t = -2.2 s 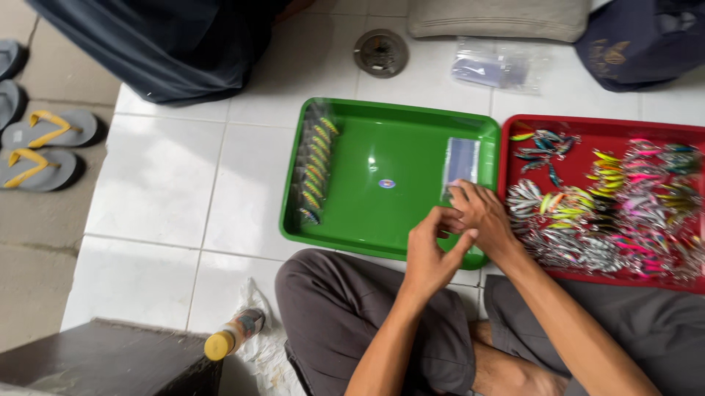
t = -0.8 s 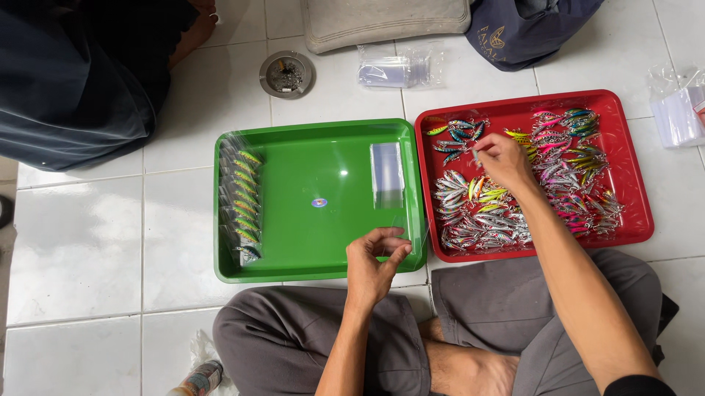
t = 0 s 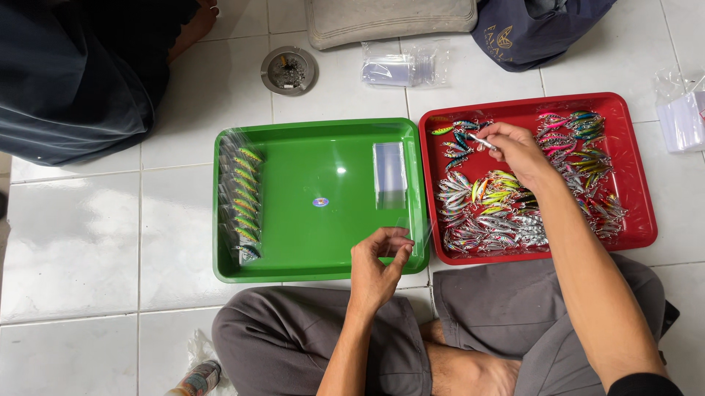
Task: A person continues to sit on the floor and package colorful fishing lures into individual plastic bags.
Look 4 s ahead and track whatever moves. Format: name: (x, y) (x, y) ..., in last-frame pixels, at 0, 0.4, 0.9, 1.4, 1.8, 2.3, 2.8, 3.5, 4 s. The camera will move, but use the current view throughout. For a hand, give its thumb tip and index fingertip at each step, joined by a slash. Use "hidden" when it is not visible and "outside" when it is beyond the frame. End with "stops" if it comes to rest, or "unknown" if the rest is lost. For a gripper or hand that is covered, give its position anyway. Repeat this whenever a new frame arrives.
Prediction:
blue and silver fishing lure: (483, 142) (481, 200) (498, 233) (483, 245) (483, 236) (495, 233) (490, 238) (482, 246) (467, 252)
small clear plastic bag: (416, 239) (424, 251) (448, 262) (441, 253) (438, 251) (451, 252) (457, 251) (458, 253) (458, 271)
left hand: (409, 247)/(408, 234) (427, 253)/(423, 242) (450, 273)/(443, 255) (435, 262)/(442, 249) (428, 263)/(428, 247) (441, 264)/(435, 238) (447, 262)/(441, 243) (450, 268)/(445, 245) (459, 287)/(455, 252)
right hand: (492, 139)/(478, 135) (480, 208)/(475, 205) (503, 239)/(504, 219) (486, 249)/(486, 230) (487, 240)/(487, 224) (502, 237)/(504, 220) (494, 241)/(498, 225) (486, 247)/(484, 236) (468, 250)/(468, 235)

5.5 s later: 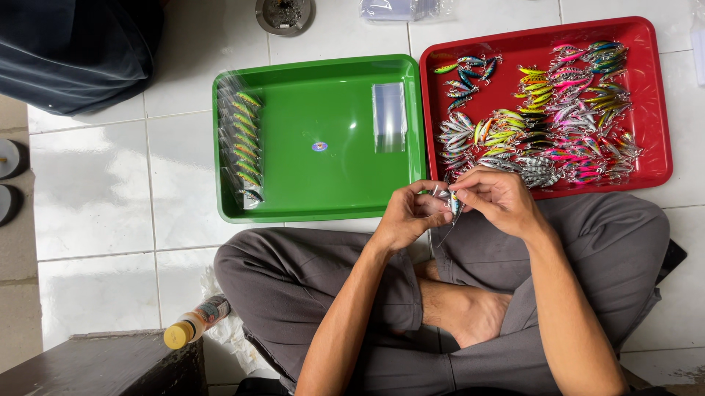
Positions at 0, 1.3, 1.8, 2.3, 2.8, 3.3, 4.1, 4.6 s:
blue and silver fishing lure: (454, 204) (439, 239) (431, 226) (429, 202) (427, 188) (409, 192) (248, 200) (248, 206)
small clear plastic bag: (445, 217) (443, 225) (433, 214) (428, 195) (421, 181) (405, 181) (249, 196) (248, 201)
left hand: (455, 219)/(449, 188) (451, 227)/(446, 195) (441, 209)/(432, 182) (430, 190)/(408, 168) (415, 179)/(398, 165) (406, 191)/(384, 161) (346, 183)/(340, 174) (350, 185)/(344, 176)
right hand: (457, 191)/(452, 189) (449, 189)/(436, 216) (441, 199)/(438, 193) (429, 215)/(427, 184) (426, 200)/(429, 174) (413, 191)/(411, 180) (248, 209)/(250, 198) (246, 206)/(247, 200)

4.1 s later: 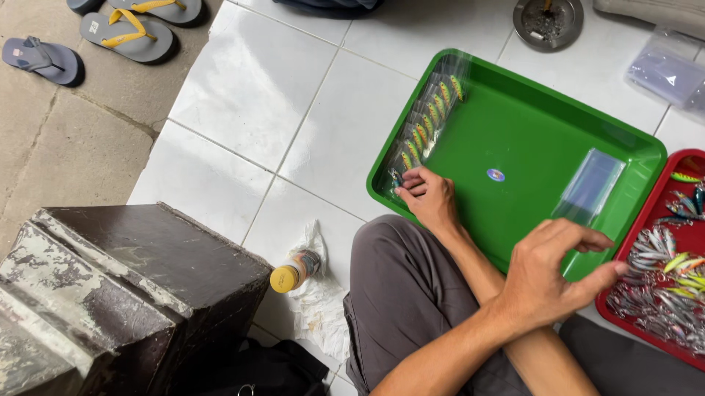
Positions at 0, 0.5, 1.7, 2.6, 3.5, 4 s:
left hand: (625, 268)/(606, 248) (623, 271)/(604, 251) (571, 226)/(556, 216) (616, 297)/(638, 260) (621, 300)/(614, 274) (616, 294)/(618, 281)
right hand: (395, 191)/(403, 182) (395, 186)/(399, 182) (521, 224)/(519, 202) (633, 287)/(623, 280) outside outside

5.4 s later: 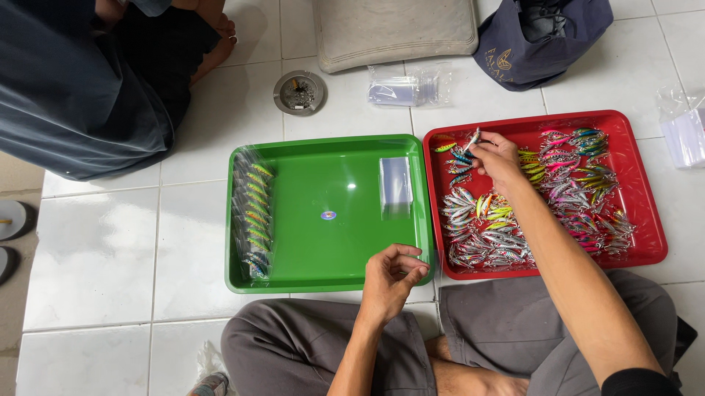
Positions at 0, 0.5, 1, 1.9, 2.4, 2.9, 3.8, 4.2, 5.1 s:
blue and silver fishing lure: (473, 140) (477, 140) (481, 208) (470, 260) (463, 275) (465, 267) (466, 266) (463, 271) (457, 282)
small clear plastic bag: (423, 262) (423, 262) (443, 270) (452, 271) (450, 271) (452, 268) (454, 269) (450, 282) (449, 285)
left hand: (425, 270)/(422, 255) (426, 271)/(423, 254) (433, 280)/(430, 256) (449, 282)/(443, 263) (448, 280)/(442, 264) (450, 282)/(445, 265) (449, 280)/(448, 259) (458, 293)/(446, 256) (460, 300)/(447, 256)
right hand: (472, 147)/(476, 137) (477, 146)/(481, 139) (486, 212)/(485, 200) (474, 262)/(473, 248) (472, 270)/(464, 262) (475, 266)/(469, 258) (472, 267)/(464, 250) (465, 261)/(458, 247) (457, 260)/(453, 274)

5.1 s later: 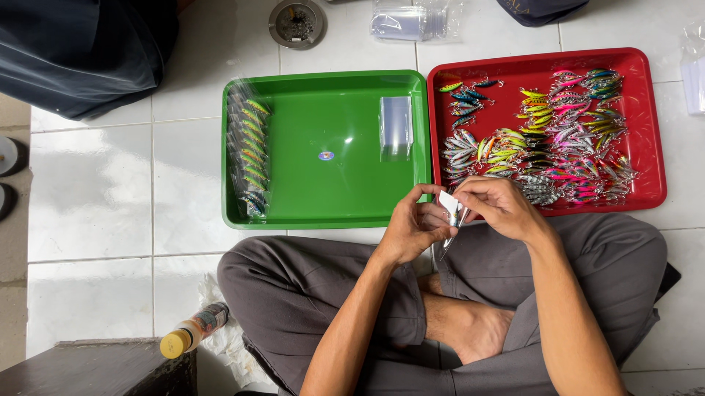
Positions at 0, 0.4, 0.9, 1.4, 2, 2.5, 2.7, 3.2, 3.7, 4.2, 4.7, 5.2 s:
blue and silver fishing lure: (455, 216) (447, 222) (435, 245) (423, 218) (410, 200) (418, 191) (417, 187) (422, 186) (419, 185) (421, 187) (424, 194) (424, 199)
small clear plastic bag: (447, 220) (442, 223) (439, 225) (420, 206) (403, 190) (409, 183) (410, 183) (414, 186) stops
left hand: (457, 234)/(447, 192) (461, 234)/(449, 190) (457, 236)/(447, 192) (420, 193)/(396, 173) (409, 186)/(377, 166) (403, 183)/(373, 164) (404, 186)/(373, 166) (410, 189)/(369, 163) (402, 182)/(371, 163) (412, 190)/(392, 167) stops
right hand: (457, 194)/(451, 209) (448, 201)/(447, 221) (442, 211)/(438, 224) (424, 236)/(423, 184) (411, 210)/(410, 203) (416, 197)/(414, 189) (421, 195)/(417, 191) (427, 189)/(423, 191) (431, 188)/(422, 192) (441, 180)/(431, 186) (417, 207)/(422, 182) (429, 209)/(421, 202)

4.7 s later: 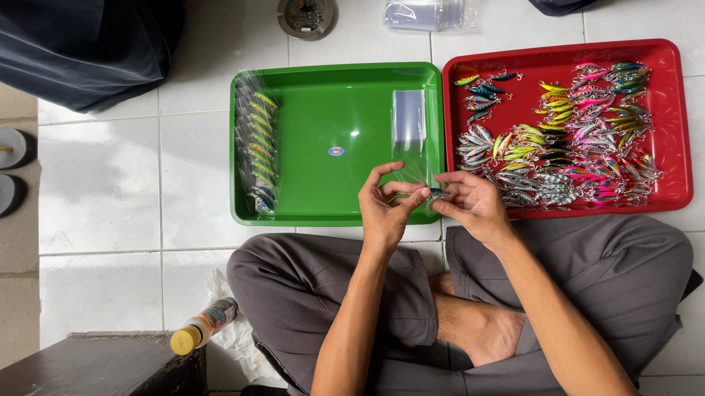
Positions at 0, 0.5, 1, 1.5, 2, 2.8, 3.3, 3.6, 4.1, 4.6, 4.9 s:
blue and silver fishing lure: (437, 192) (437, 198) (436, 202) (380, 196) (250, 212) (252, 208) stops
small clear plastic bag: (428, 185) (430, 186) (428, 185) (380, 179) (249, 207) (252, 204) stops
left hand: (431, 191)/(405, 163) (428, 192)/(408, 162) (430, 192)/(410, 167) (375, 193)/(353, 167) (339, 190)/(333, 183) (344, 197)/(339, 188) (349, 193)/(345, 181) (352, 190)/(348, 180) (353, 189)/(349, 178) (343, 178)/(332, 175) (318, 176)/(316, 180)
right hand: (430, 206)/(434, 180) (442, 209)/(433, 201) (441, 191)/(437, 181) (387, 195)/(388, 182) (258, 216)/(258, 206) (260, 210)/(269, 189) (258, 204)/(268, 187) (255, 198)/(266, 190) (255, 208)/(260, 180) (287, 207)/(291, 183) (398, 166)/(396, 133)

